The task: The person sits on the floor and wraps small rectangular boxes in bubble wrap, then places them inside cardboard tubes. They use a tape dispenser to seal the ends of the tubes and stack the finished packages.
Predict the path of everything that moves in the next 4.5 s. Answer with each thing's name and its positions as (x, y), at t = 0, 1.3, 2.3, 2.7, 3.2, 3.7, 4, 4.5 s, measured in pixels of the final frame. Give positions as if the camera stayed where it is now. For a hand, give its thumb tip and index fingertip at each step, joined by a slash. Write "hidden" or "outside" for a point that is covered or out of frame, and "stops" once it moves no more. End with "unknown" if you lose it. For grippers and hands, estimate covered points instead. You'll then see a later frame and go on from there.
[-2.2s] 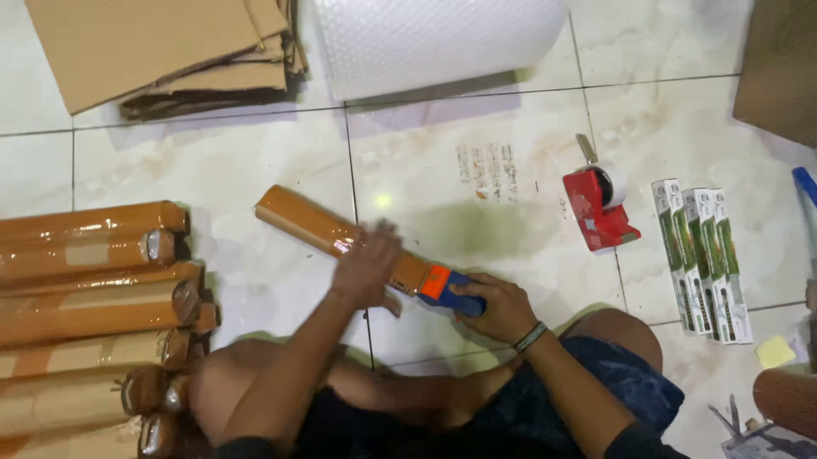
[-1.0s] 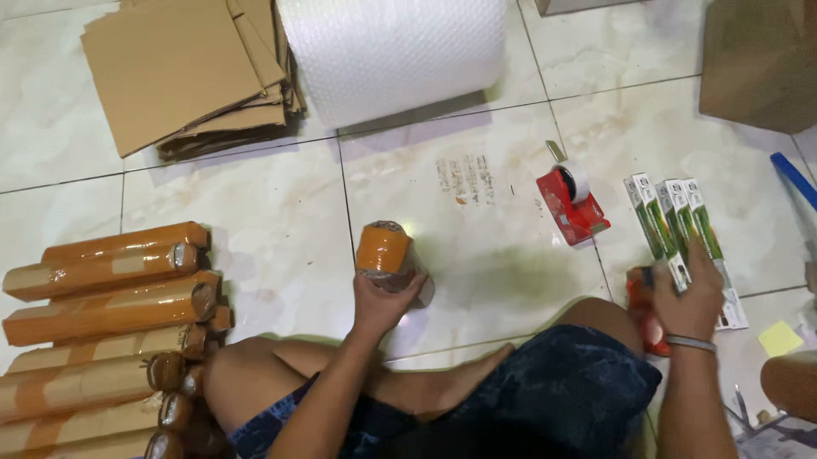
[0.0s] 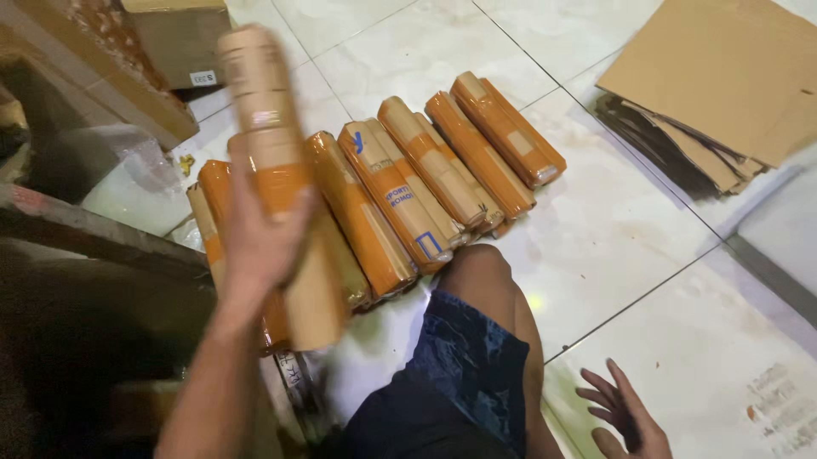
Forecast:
large bubble wrap roll: (785, 236) (785, 236) (785, 236) outside hidden hidden hidden hidden
bubble wrap sheet: hidden hidden (792, 356) (737, 341) (770, 329) (782, 347) (724, 369) (690, 387)
red utility knife: outside outside outside outside outside outside (701, 397) (644, 432)
left hand: (307, 190)/(239, 141) (616, 378)/(641, 364) (752, 352)/(788, 344) (695, 383)/(706, 347) (696, 344)/(697, 338) (693, 371)/(707, 344) (643, 418)/(650, 379) (564, 367)/(594, 349)
right hand: (595, 429)/(611, 363) outside/(679, 444) (733, 375)/(751, 363) outside outside outside (689, 424)/(712, 414) outside/(668, 448)

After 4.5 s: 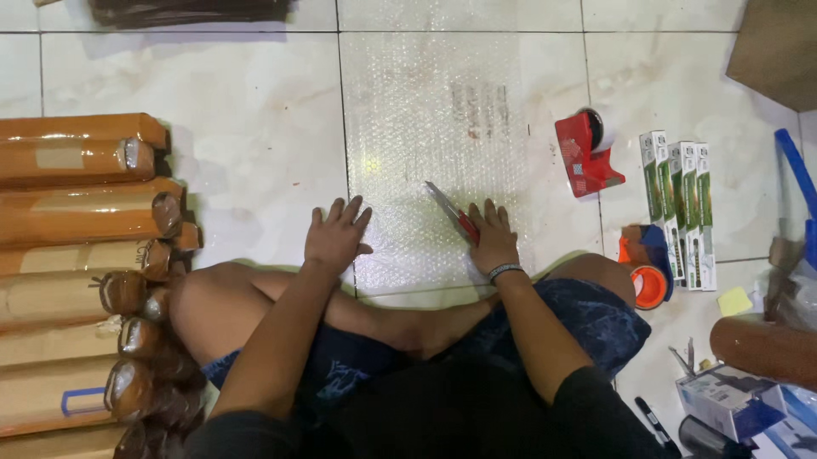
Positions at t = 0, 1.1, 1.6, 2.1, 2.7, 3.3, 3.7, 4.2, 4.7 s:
bubble wrap sheet: (437, 159) (434, 140) (437, 142) (433, 133) (414, 129) (406, 123) (411, 126) (412, 127) (410, 106)
red utility knife: (454, 214) (402, 30) (610, 25) (591, 108) stops
slim green and white box: (655, 204) (655, 204) (655, 204) (655, 204) (625, 123) (414, 227) (409, 231) (411, 234) (413, 210)
left hand: (369, 251)/(368, 213) (393, 75)/(364, 42) (391, 84)/(357, 44) (437, 246)/(426, 198) (395, 272)/(395, 238) (389, 263)/(388, 262) (385, 264)/(386, 263) (384, 264)/(385, 259) (397, 216)/(399, 202)
right hand: (470, 240)/(471, 207) (403, 38)/(392, 28) (625, 40)/(614, 39) (660, 208)/(692, 201) (628, 175)/(643, 136) (426, 234)/(416, 232) (428, 236)/(412, 233) (425, 242)/(413, 237) (422, 202)/(421, 194)

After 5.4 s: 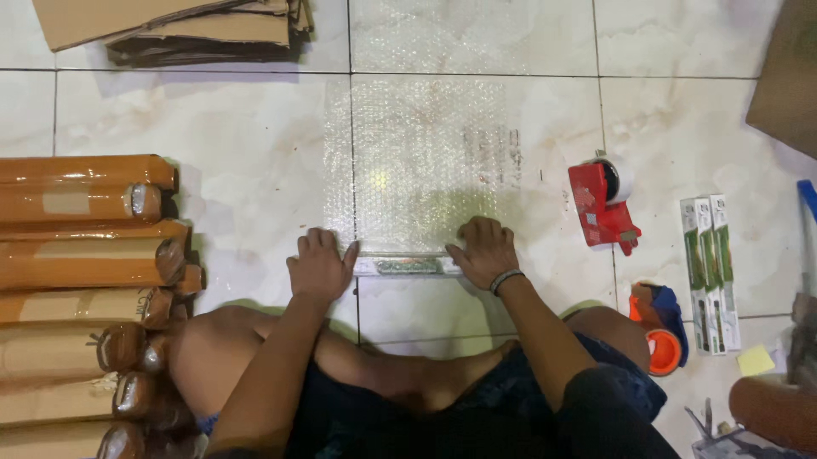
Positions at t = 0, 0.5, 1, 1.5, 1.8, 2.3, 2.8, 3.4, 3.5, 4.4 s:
bubble wrap sheet: (419, 176) (419, 153) (428, 197) (428, 196) (433, 181) (469, 267) (513, 266) (489, 358) (477, 358) (452, 355)
slim green and white box: (408, 265) (418, 212) (425, 242) (427, 210) (432, 182) (467, 267) (507, 263) (485, 353) (471, 350) (451, 351)
left hand: (358, 244)/(331, 244) (407, 241)/(407, 201) (431, 216)/(405, 198) (416, 251)/(427, 201) (399, 190)/(408, 146) (475, 318)/(465, 292) (515, 332)/(510, 251) outside/(505, 351) outside/(460, 279) (468, 385)/(468, 350)
right hand: (451, 249)/(463, 237) (443, 198)/(457, 190) (430, 260)/(438, 234) (453, 174)/(466, 164) (617, 237)/(646, 221) (626, 228)/(634, 230) (600, 268)/(601, 267) (596, 420)/(521, 318) (561, 416)/(524, 338) (486, 363)/(479, 361)

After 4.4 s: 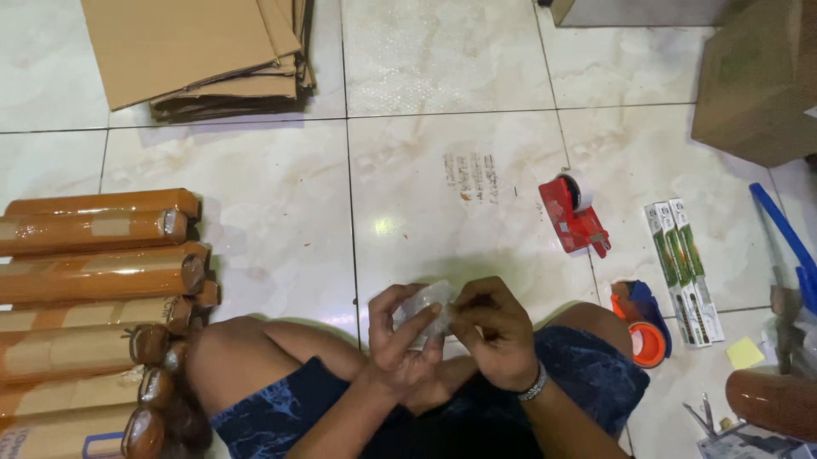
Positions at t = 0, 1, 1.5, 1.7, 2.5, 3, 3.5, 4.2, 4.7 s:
bubble wrap sheet: (424, 312) (436, 298) (437, 298) (434, 301) (418, 330) (422, 304) (436, 282) (417, 305) (415, 306)
slim green and white box: (424, 312) (436, 298) (437, 298) (434, 301) (418, 330) (422, 304) (436, 282) (417, 305) (415, 306)
left hand: (436, 331)/(435, 305) (444, 312)/(420, 320) (441, 312)/(420, 313) (435, 309)/(417, 312) (432, 354)/(409, 343) (426, 331)/(397, 312) (299, 286)/(257, 261) (426, 335)/(390, 312) (420, 317)/(420, 321)
right hand: (453, 319)/(449, 321) (592, 219)/(590, 227) (594, 268)/(597, 261) (611, 252)/(606, 255) (441, 324)/(446, 343) (435, 314)/(477, 321) (481, 327)/(463, 249) (435, 329)/(454, 286) (432, 314)/(432, 318)

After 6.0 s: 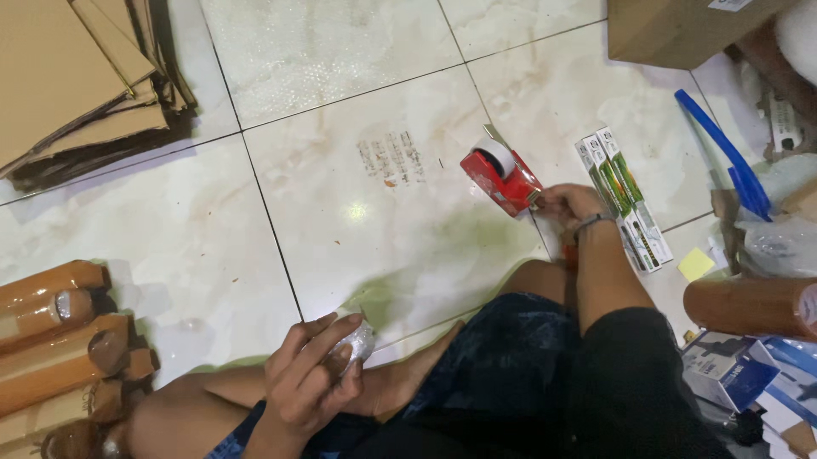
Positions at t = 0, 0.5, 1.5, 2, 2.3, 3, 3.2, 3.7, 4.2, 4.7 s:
bubble wrap sheet: (350, 340) (354, 343) (339, 350) (323, 332) (352, 351) (312, 329) (300, 353) (366, 233) (422, 207) (421, 204)
slim green and white box: (350, 340) (354, 343) (339, 350) (323, 332) (352, 351) (312, 329) (300, 353) (366, 233) (422, 207) (421, 204)
brown cardboard sheet: (54, 70) (54, 70) (54, 70) (54, 70) (54, 70) (54, 70) (54, 70) (54, 70) (15, 82) (131, 181)
left hand: (358, 363)/(335, 363) (372, 362)/(352, 364) (350, 350)/(330, 327) (343, 341)/(330, 334) (361, 351)/(353, 351) (339, 358)/(306, 341) (308, 391)/(306, 330) (161, 171)/(172, 168) (72, 137)/(69, 119) (205, 235)/(207, 232)
right hand: (545, 192)/(546, 193) (453, 271)/(460, 267) (348, 327)/(382, 318) (356, 309)/(396, 298) (363, 314)/(392, 300) (403, 266)/(359, 259) (333, 247)/(308, 210) (383, 292)/(393, 246) (427, 251)/(457, 221) (431, 249)/(455, 217)

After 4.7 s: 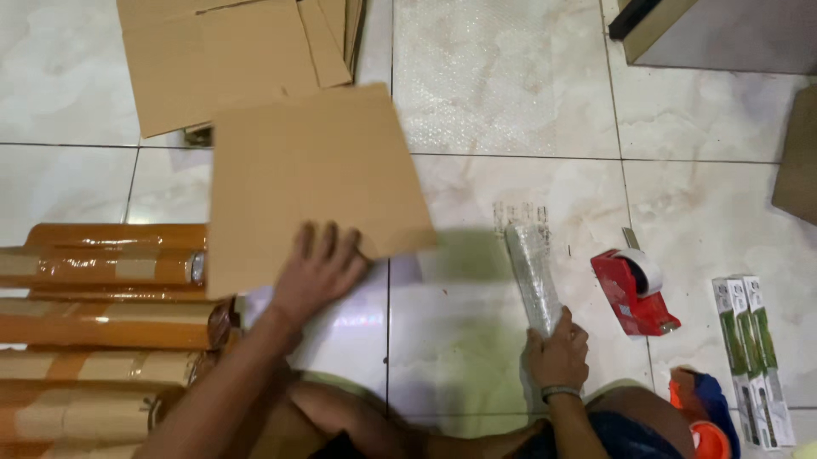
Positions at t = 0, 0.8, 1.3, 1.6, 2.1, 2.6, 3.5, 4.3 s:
bubble wrap sheet: (535, 283) (431, 352) (422, 337) (432, 313) (433, 314) (423, 310) (440, 327) hidden
slim green and white box: (535, 283) (431, 352) (422, 337) (432, 313) (433, 314) hidden hidden hidden
brown cardboard sheet: (313, 189) (422, 314) (427, 286) (428, 275) (427, 277) (427, 277) (444, 301) (444, 303)
left hand: (352, 258)/(358, 257) (452, 391)/(445, 350) (434, 361)/(434, 325) (441, 329)/(433, 301) (445, 328)/(432, 308) (416, 335)/(409, 295) (422, 339)/(425, 311) (382, 313)/(358, 296)
right hand: (533, 332)/(567, 309) (459, 389)/(442, 340) (449, 360)/(436, 324) (455, 338)/(457, 286) (468, 342)/(494, 301) (438, 338)/(450, 300) (446, 362)/(460, 306) (451, 350)/(454, 305)

